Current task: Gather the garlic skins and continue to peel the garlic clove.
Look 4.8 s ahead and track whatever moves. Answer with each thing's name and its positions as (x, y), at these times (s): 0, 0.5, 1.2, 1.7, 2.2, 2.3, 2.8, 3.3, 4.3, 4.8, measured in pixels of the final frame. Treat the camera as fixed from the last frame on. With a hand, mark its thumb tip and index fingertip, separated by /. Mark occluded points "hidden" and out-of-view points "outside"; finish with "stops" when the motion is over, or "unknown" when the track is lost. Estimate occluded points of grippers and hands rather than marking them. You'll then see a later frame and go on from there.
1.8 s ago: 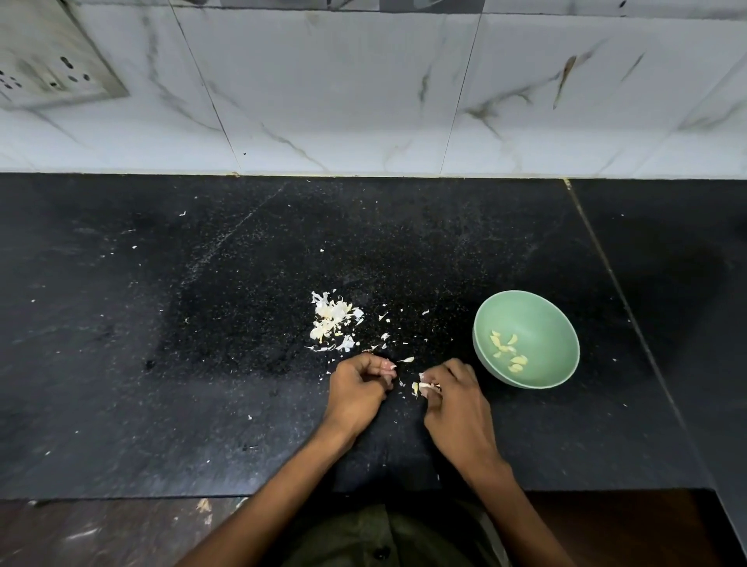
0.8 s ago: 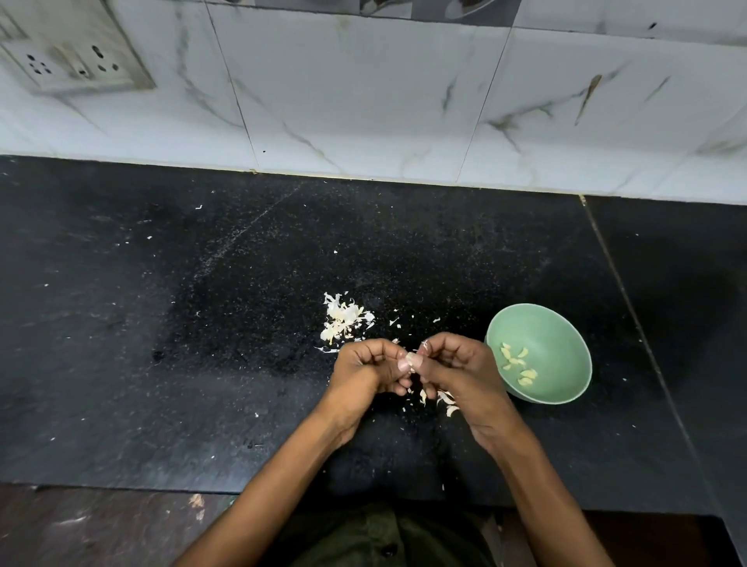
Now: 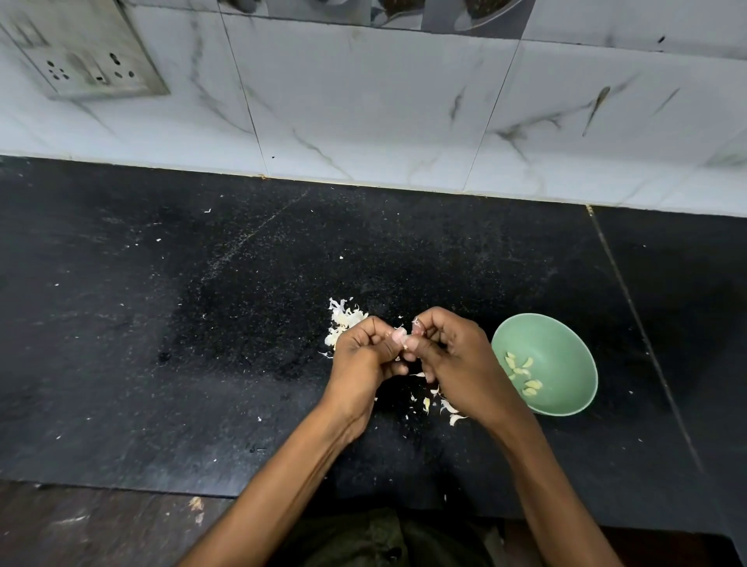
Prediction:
small garlic clove: (404, 338) (395, 327) (395, 307) (401, 304) (397, 299) (399, 297) (408, 291) (411, 293) (385, 289) (397, 300)
left hand: (402, 340)/(403, 344) (393, 340)/(406, 331) (384, 295)/(383, 300) (383, 299)/(385, 303) (382, 295)/(382, 290) (385, 294)/(384, 291) (391, 291)/(399, 289) (403, 296)/(406, 292) (381, 288)/(389, 274) (389, 295)/(387, 295)
right hand: (400, 335)/(412, 345) (398, 329)/(398, 334) (408, 313)/(404, 307) (407, 312)/(400, 311) (398, 307)/(391, 303) (399, 305)/(392, 299) (416, 296)/(414, 291) (415, 293)/(413, 287) (404, 293)/(406, 287) (404, 299)/(399, 300)

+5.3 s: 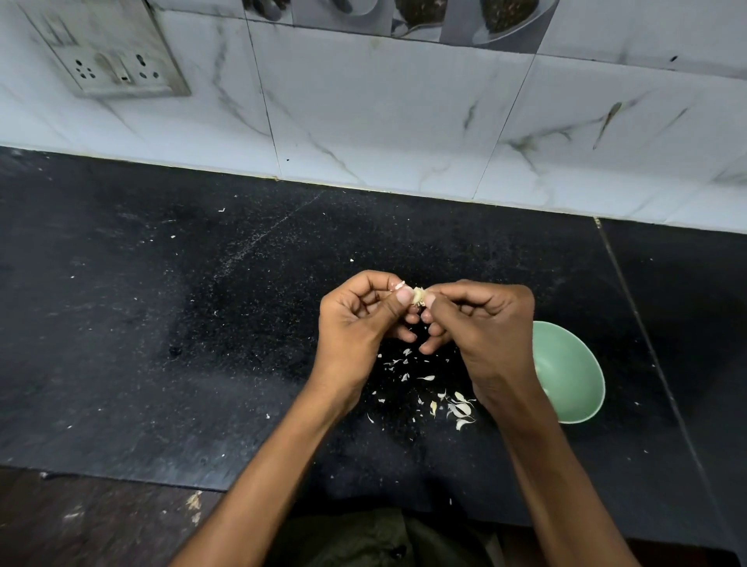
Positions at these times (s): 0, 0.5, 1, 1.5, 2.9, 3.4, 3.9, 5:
small garlic clove: (419, 297) (417, 297) (415, 297) (404, 300) (403, 304) (398, 304) (398, 309) (399, 303)
left hand: (407, 293)/(407, 294) (403, 296)/(412, 295) (400, 294)/(412, 295) (396, 287)/(402, 305) (394, 297)/(405, 311) (395, 291)/(403, 303) (400, 296)/(398, 304) (391, 295)/(397, 299)
right hand: (426, 296)/(421, 293) (425, 297)/(417, 297) (433, 296)/(425, 292) (415, 310)/(411, 311) (417, 303)/(410, 302) (400, 313)/(408, 312) (395, 323)/(398, 315) (406, 311)/(401, 316)

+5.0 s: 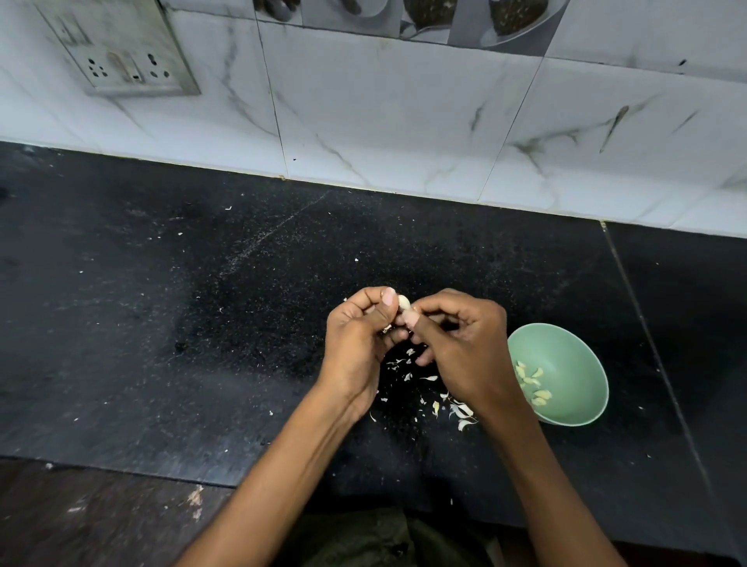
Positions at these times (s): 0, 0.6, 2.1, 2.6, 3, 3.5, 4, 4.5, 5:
small garlic clove: (404, 303) (402, 306) (398, 300) (402, 304) (414, 304) (402, 311) (403, 321) (405, 317) (408, 319)
left hand: (396, 295)/(402, 299) (389, 296)/(393, 298) (397, 290)/(404, 288) (408, 302)/(411, 301) (398, 293)/(408, 300) (398, 305)/(397, 303) (401, 311)/(401, 310) (399, 305)/(408, 308) (406, 329)/(411, 317)
right hand: (411, 311)/(405, 315) (412, 305)/(405, 307) (404, 310)/(403, 308) (402, 312)/(403, 315) (422, 316)/(424, 317) (406, 322)/(402, 317) (399, 326)/(412, 340) stops

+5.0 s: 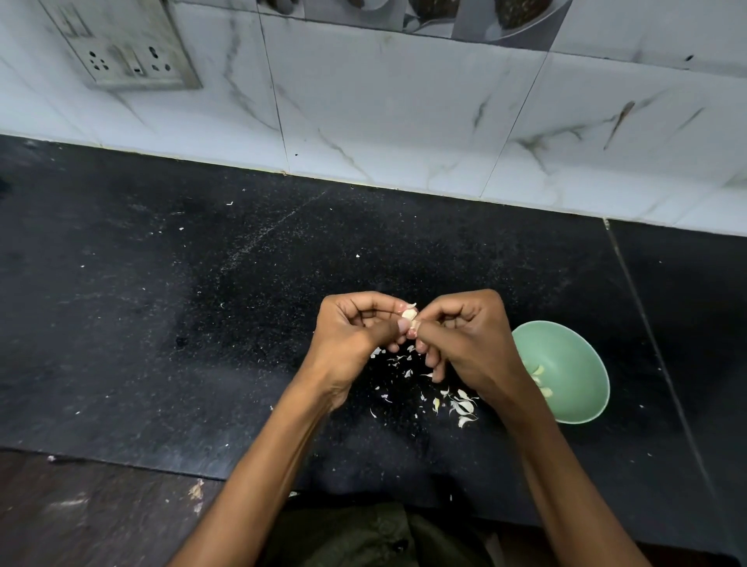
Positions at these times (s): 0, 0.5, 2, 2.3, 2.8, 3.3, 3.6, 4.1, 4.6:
small garlic clove: (410, 314) (396, 318) (389, 310) (391, 313) (389, 315) (389, 304) (395, 302) stops
left hand: (408, 325)/(412, 313) (392, 326)/(397, 312) (379, 306)/(388, 308) (382, 306)/(389, 308) (383, 302)/(389, 306) (382, 295)/(388, 294) (388, 298)/(396, 293) (390, 297)/(398, 292) (392, 299)/(400, 298)
right hand: (406, 322)/(412, 335) (445, 304)/(437, 314) (402, 312)/(396, 309) (398, 315)/(394, 316) (392, 316)/(391, 323) (391, 304)/(397, 306) (390, 309)/(406, 305) stops

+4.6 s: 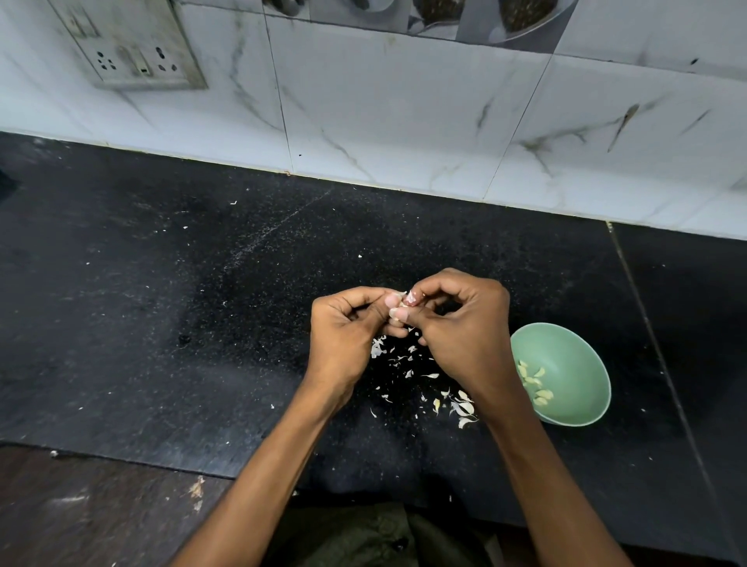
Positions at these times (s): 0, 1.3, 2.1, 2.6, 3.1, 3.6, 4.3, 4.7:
left hand: (394, 299)/(401, 298) (393, 308)/(396, 294) (392, 308)/(389, 293) (397, 309)/(397, 292) (394, 305)/(392, 296) (388, 310)/(386, 308) (386, 303)/(388, 291) (384, 307)/(392, 299)
right hand: (393, 310)/(406, 306) (412, 302)/(413, 289) (405, 301)/(399, 293) (410, 294)/(405, 293) (410, 299)/(401, 296) (400, 301)/(396, 304) (404, 295)/(398, 294) (405, 303)/(397, 296)

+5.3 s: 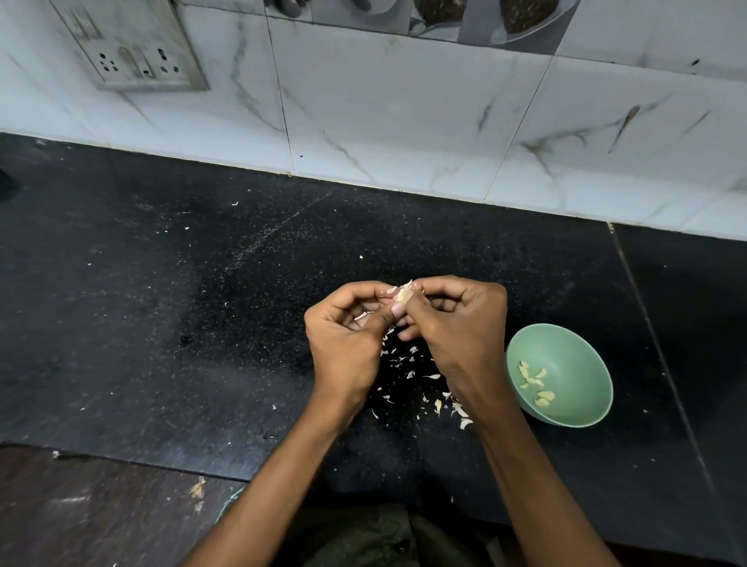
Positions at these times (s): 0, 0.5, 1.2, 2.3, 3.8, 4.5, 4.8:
small garlic clove: (404, 295) (405, 296) (400, 296) (403, 288) (364, 331) (400, 359) hidden
left hand: (400, 306)/(394, 291) (400, 303)/(403, 292) (392, 296)/(397, 295) (400, 294)/(399, 291) (367, 336)/(366, 327) (397, 364)/(403, 361) (419, 369)/(420, 356)
right hand: (404, 294)/(403, 291) (414, 292)/(411, 295) (412, 288)/(405, 295) (412, 283)/(410, 290) (382, 306)/(384, 302) (405, 357)/(401, 351) (448, 365)/(447, 351)

